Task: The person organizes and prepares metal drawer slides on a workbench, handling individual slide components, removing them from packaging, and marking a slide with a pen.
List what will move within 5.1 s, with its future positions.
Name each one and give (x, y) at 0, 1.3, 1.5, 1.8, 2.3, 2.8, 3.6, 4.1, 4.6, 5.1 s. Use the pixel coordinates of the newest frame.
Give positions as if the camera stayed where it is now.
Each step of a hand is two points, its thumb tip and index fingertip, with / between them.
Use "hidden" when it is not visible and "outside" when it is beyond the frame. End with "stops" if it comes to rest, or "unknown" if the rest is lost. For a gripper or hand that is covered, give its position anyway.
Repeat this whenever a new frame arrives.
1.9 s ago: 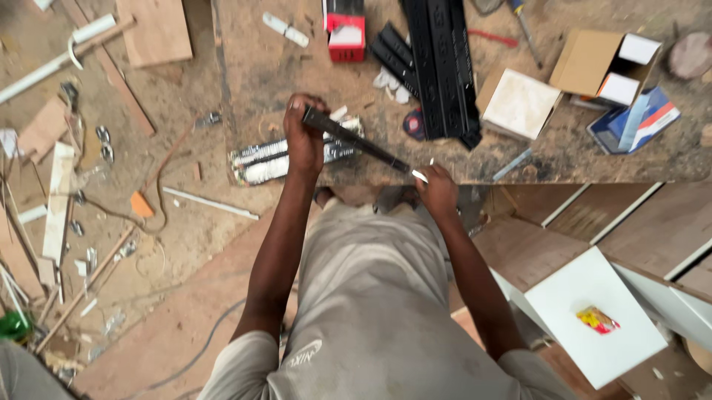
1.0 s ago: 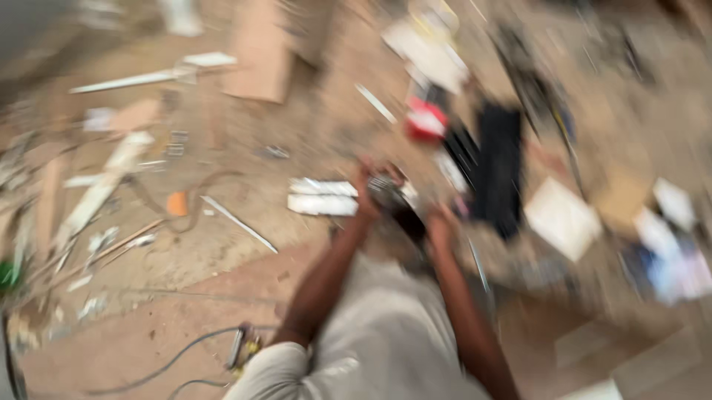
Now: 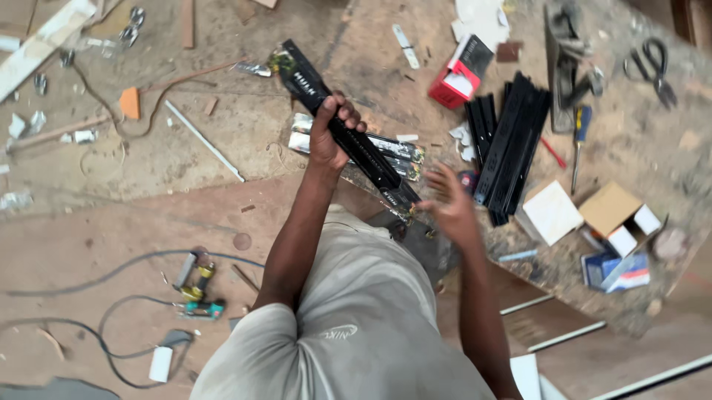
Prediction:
black metal drawer slide: (350, 133) (570, 171) (536, 175) (567, 179) (585, 187) stops
black metal drawer slide: (373, 142) (373, 142) (377, 149) (388, 172) (392, 174) (419, 168) (529, 244) (514, 194) (458, 185) (456, 196)
thin silver cutter blade: (492, 264) (492, 264) (492, 264) (492, 264) (481, 255) (501, 256) (515, 249) (523, 219) (495, 212) (476, 258)
left hand: (330, 103)/(338, 106) (490, 187)/(479, 155) (400, 177)/(402, 147) (393, 188)/(397, 175) (394, 183)/(399, 168) (436, 172)/(436, 158) (455, 211)/(471, 207) (470, 166)/(469, 171) (419, 150)/(422, 154) (409, 128)/(408, 136)
right hand: (416, 200)/(432, 166) (506, 208)/(520, 199) (505, 215)/(522, 214) (531, 223)/(543, 220) (476, 269)/(483, 265) (485, 268)/(491, 266) (505, 253)/(500, 245) (482, 211)/(494, 206) (450, 208)/(461, 204) (451, 258)/(457, 253)

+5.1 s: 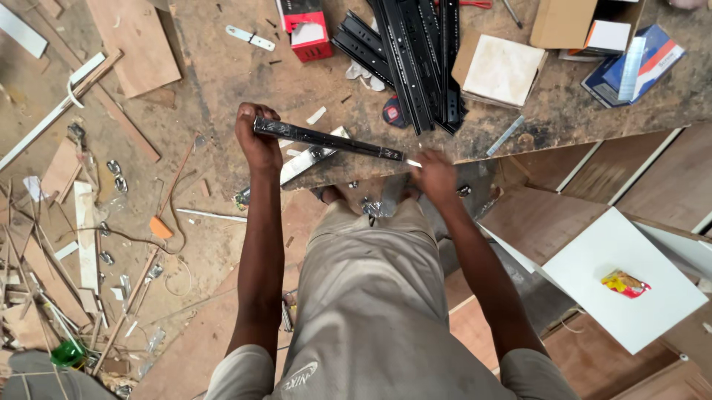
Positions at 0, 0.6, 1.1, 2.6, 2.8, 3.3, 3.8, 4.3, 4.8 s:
black metal drawer slide: (328, 140) (312, 140) (304, 151) (199, 172) (130, 200) (373, 93) (388, 22) (364, 28) (364, 28)
black metal drawer slide: (298, 166) (298, 166) (298, 166) (298, 166) (298, 166) (298, 166) (290, 163) (268, 131) (279, 136)
thin silver cutter blade: (414, 163) (427, 152) (427, 152) (427, 152) (427, 152) (427, 152) (427, 152) (430, 140) (368, 138)
clear plastic wrapper: hidden hidden hidden hidden hidden hidden (298, 161) (278, 130) (301, 131)
left hand: (246, 113)/(254, 119) (257, 109)/(263, 111) (228, 112)/(272, 125) (236, 189)/(248, 163) (140, 179)/(145, 174) (399, 136)/(365, 98) (322, 160)/(314, 143) (225, 129)/(251, 104) (256, 101)/(267, 103)
right hand: (413, 168)/(415, 159) (354, 145)/(355, 133) (376, 129)/(373, 138) (301, 210)/(299, 180) (354, 222)/(344, 185) (397, 146)/(404, 134) (435, 77)/(457, 56) (436, 141)/(443, 134) (377, 145)/(370, 121)

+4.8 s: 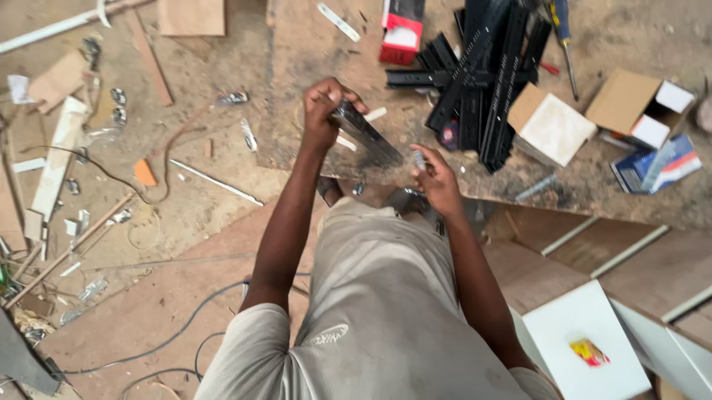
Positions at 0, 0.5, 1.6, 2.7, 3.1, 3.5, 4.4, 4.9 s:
black metal drawer slide: (365, 133) (268, 145) (319, 136) (235, 179) (169, 217) (182, 209) (193, 210) outside
thin silver cutter blade: (419, 161) (345, 133) (466, 159) stops
clear plastic wrapper: (365, 133) (326, 129) (329, 135) (352, 140) (356, 144) (362, 137) (349, 150) (310, 157)
left hand: (337, 92)/(342, 97) (316, 113)/(320, 110) (261, 95)/(278, 105) (298, 93)/(311, 100) (313, 92)/(326, 99) (320, 79)/(332, 91) (294, 108)/(308, 121) (240, 117)/(257, 134)
right hand: (417, 170)/(416, 146) (332, 134)/(336, 120) (385, 163)/(392, 143) (372, 103)/(366, 120) (380, 106)/(365, 100) (376, 138)/(366, 101) (488, 134)/(472, 139) (358, 168)/(352, 151)

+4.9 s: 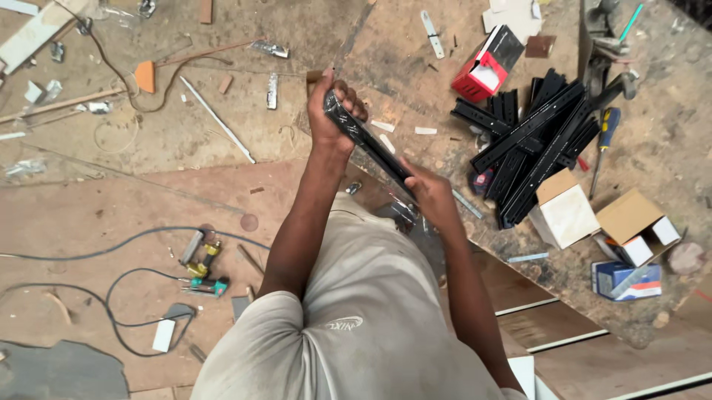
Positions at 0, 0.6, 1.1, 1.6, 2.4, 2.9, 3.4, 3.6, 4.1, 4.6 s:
black metal drawer slide: (369, 144) (381, 158) (400, 162) (401, 175) (391, 160) (220, 112) (335, 123) (461, 166) (565, 150) (536, 169)
clear plastic wrapper: (369, 144) (390, 153) (413, 155) (665, 12) outside hidden hidden hidden hidden hidden
left hand: (325, 71)/(335, 97) (328, 93)/(375, 84) (401, 133)/(416, 138) (411, 160)/(431, 138) (404, 159)/(422, 132) (226, 118)/(211, 84) (388, 148)/(371, 112) (494, 187)/(489, 157) (405, 201)/(393, 184) (354, 228)/(339, 237)
right hand: (411, 177)/(404, 157) (426, 157)/(416, 172) (434, 146)/(426, 155) outside outside (500, 187)/(486, 174) (378, 219)/(385, 172) (446, 214)/(453, 202) (547, 197)/(571, 196) (499, 235)/(501, 231)

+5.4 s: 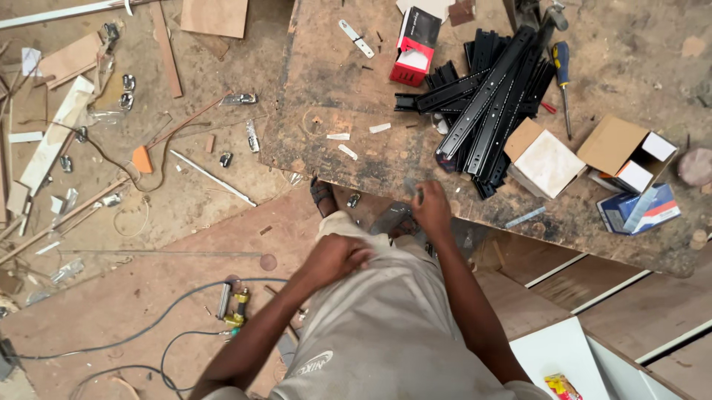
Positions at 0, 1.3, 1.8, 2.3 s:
thin silver cutter blade: (414, 189) (365, 199) (391, 195) (375, 191)
left hand: (369, 258)/(363, 259) (198, 344)/(249, 341) (258, 367)/(366, 336) (283, 232)/(267, 236)
right hand: (418, 195)/(420, 187) (362, 206)/(363, 195) (390, 204)/(393, 194) (372, 155)/(376, 164)

